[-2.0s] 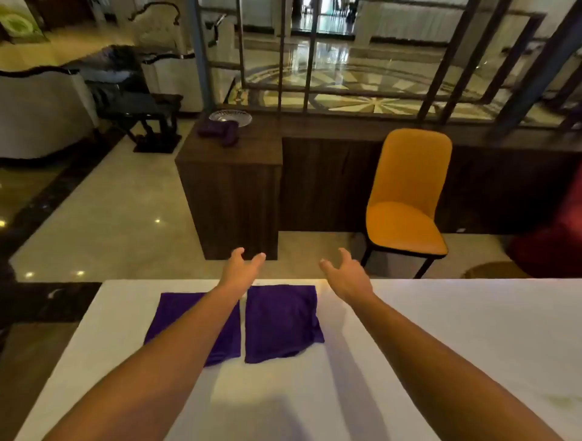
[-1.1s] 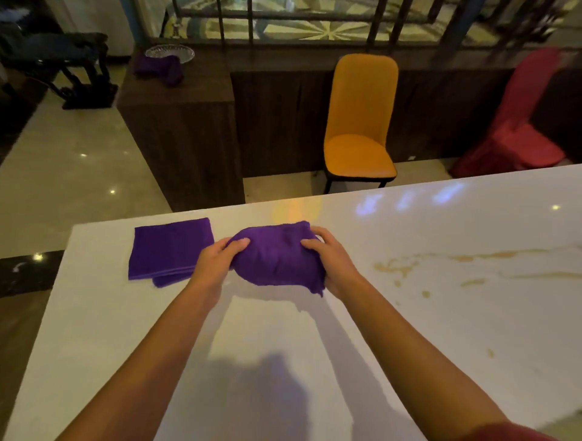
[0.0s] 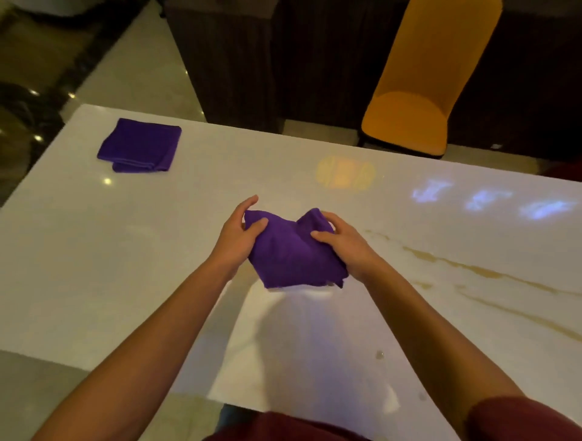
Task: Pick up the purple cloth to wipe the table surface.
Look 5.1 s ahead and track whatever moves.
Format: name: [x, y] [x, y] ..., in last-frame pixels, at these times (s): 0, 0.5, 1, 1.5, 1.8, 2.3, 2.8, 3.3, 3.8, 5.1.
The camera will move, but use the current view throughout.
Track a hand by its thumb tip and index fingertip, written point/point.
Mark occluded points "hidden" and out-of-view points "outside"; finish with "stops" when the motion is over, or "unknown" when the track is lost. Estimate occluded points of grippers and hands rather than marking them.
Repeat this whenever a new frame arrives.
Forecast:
purple cloth: [293, 251] [292, 219] [280, 189] [341, 260] [353, 242] [354, 199] [374, 254] [359, 214] [445, 264] [472, 228]
left hand: [264, 215]/[258, 194] [236, 231]/[219, 218] [237, 231]/[219, 218] [240, 235]/[225, 223] [294, 245]/[273, 234] [297, 241]/[272, 234] [296, 240]/[270, 233] [298, 240]/[272, 233] [385, 256]/[362, 241] [388, 255]/[364, 243]
right hand: [310, 230]/[311, 213] [301, 202]/[311, 185] [261, 176]/[276, 160] [319, 257]/[327, 234] [329, 240]/[335, 219] [335, 193]/[344, 178] [355, 248]/[366, 228] [339, 210]/[345, 191] [417, 258]/[419, 236] [452, 217]/[460, 201]

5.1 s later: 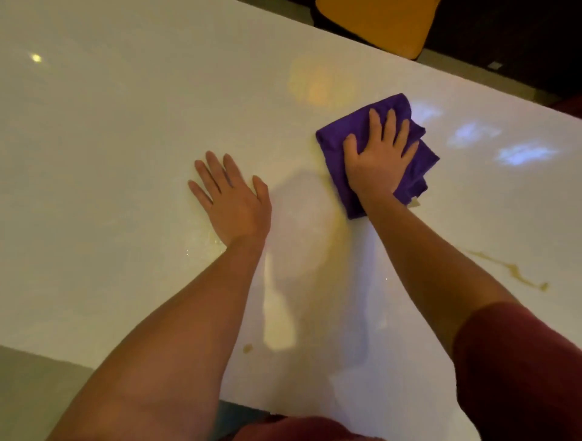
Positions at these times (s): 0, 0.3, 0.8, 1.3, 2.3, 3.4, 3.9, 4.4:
purple cloth: [376, 155] [381, 228] [455, 219] [463, 272] [458, 217] [559, 338] [500, 288] [464, 353]
left hand: [250, 181]/[221, 160] [250, 186]/[221, 162] [372, 213]/[349, 188] [375, 211]/[350, 188] [379, 213]/[354, 188] [457, 236]/[428, 212] [459, 235]/[435, 211] [330, 339]/[302, 314]
right hand: [353, 136]/[376, 116] [356, 217]/[373, 187] [434, 205]/[451, 178] [443, 255]/[462, 230] [442, 216]/[450, 185] [534, 328]/[547, 300] [476, 291]/[478, 258] [436, 352]/[447, 313]

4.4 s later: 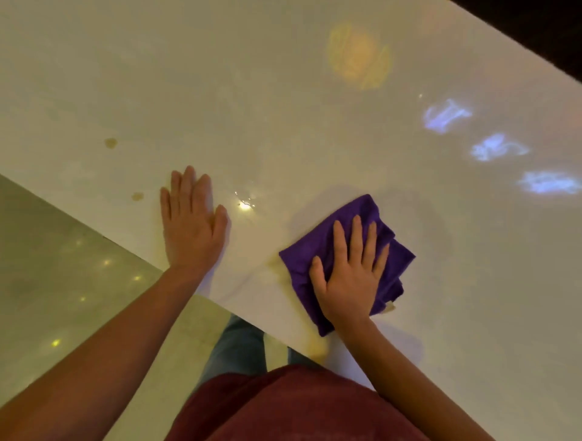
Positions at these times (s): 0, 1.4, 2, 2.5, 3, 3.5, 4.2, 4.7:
purple cloth: [346, 262] [140, 108] [97, 68] [116, 145] outside outside [41, 19] outside
left hand: [214, 207]/[196, 179] [36, 135]/[9, 120] [39, 137]/[12, 122] outside outside outside outside outside
right hand: [318, 254]/[343, 223] [85, 110]/[115, 75] [49, 66]/[75, 34] [74, 141]/[104, 109] outside outside [5, 7]/outside outside

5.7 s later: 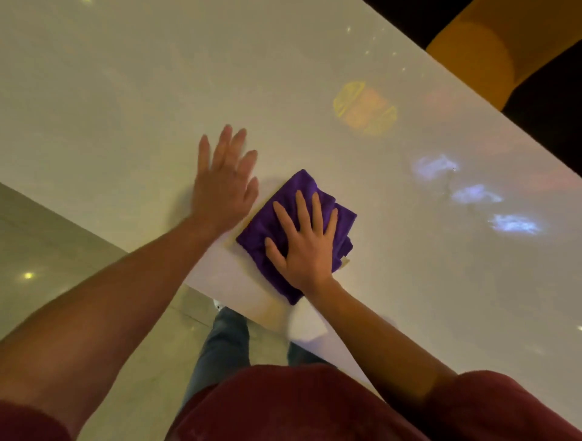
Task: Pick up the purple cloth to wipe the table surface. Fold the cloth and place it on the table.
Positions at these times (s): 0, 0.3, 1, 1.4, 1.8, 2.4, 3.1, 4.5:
purple cloth: [297, 234] [373, 212] [496, 219] [544, 283] [509, 346] [374, 272] [226, 238] outside
left hand: [250, 175]/[248, 150] [325, 193]/[312, 171] [444, 235]/[433, 208] [445, 237]/[435, 210] [445, 235]/[435, 216] [275, 259]/[267, 243] [160, 244]/[164, 232] outside
right hand: [269, 234]/[282, 202] [357, 208]/[370, 183] [504, 210]/[515, 196] [555, 268]/[573, 264] [522, 331]/[534, 324] [365, 269]/[370, 244] [222, 215]/[235, 203] outside

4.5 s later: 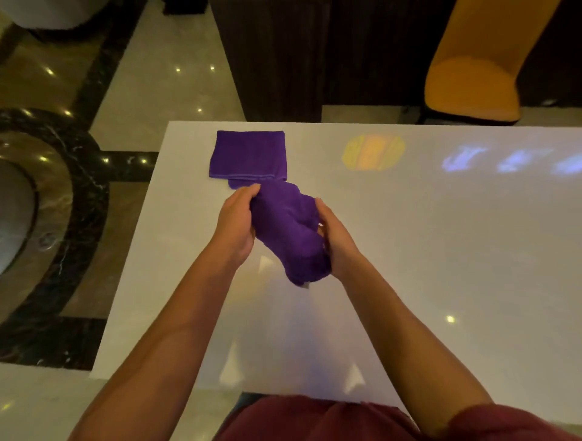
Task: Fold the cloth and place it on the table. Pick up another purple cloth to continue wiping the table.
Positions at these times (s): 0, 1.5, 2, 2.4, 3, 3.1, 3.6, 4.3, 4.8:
purple cloth: [290, 231] [331, 167] stops
purple cloth: [248, 156] [248, 156] [248, 156] [248, 157] [255, 181] [256, 184] [311, 238] [398, 248] [396, 247]
left hand: [256, 188]/[266, 186] [321, 170]/[323, 148] [259, 153]/[257, 135] [215, 154]/[203, 146] [227, 162]/[226, 147] [224, 160]/[225, 145] [283, 214]/[280, 198] [369, 266]/[366, 262] [283, 298]/[257, 289]
right hand: [312, 203]/[299, 214] [335, 156]/[341, 143] [317, 155]/[328, 139] [262, 149]/[276, 133] [261, 160]/[257, 155] [264, 161]/[256, 157] [328, 232]/[330, 208] [446, 254]/[449, 238] [382, 230]/[400, 212]

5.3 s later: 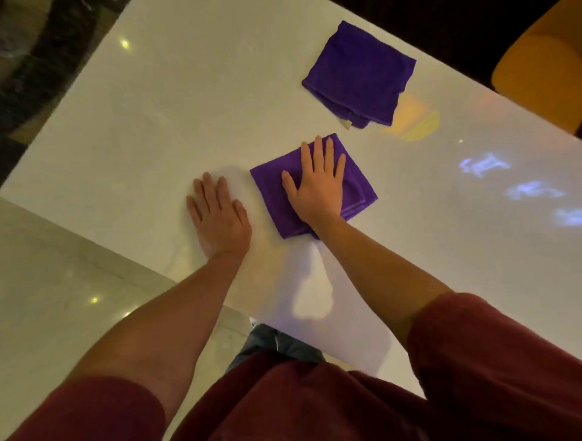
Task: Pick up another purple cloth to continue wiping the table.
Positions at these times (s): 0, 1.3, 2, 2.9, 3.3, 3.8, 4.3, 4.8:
purple cloth: [314, 186] [443, 303] [435, 159] [338, 238] [304, 192] [407, 322] [316, 194] [400, 314]
left hand: [232, 203]/[215, 181] [313, 225]/[297, 200] [348, 244]/[328, 222] [275, 276]/[251, 261] [270, 273]/[242, 260] stops
right hand: [286, 171]/[309, 146] [421, 294]/[429, 261] [430, 142]/[451, 125] [316, 234]/[333, 204] [285, 196]/[291, 166] [386, 323]/[388, 296] [296, 195]/[301, 166] [380, 322]/[375, 293]

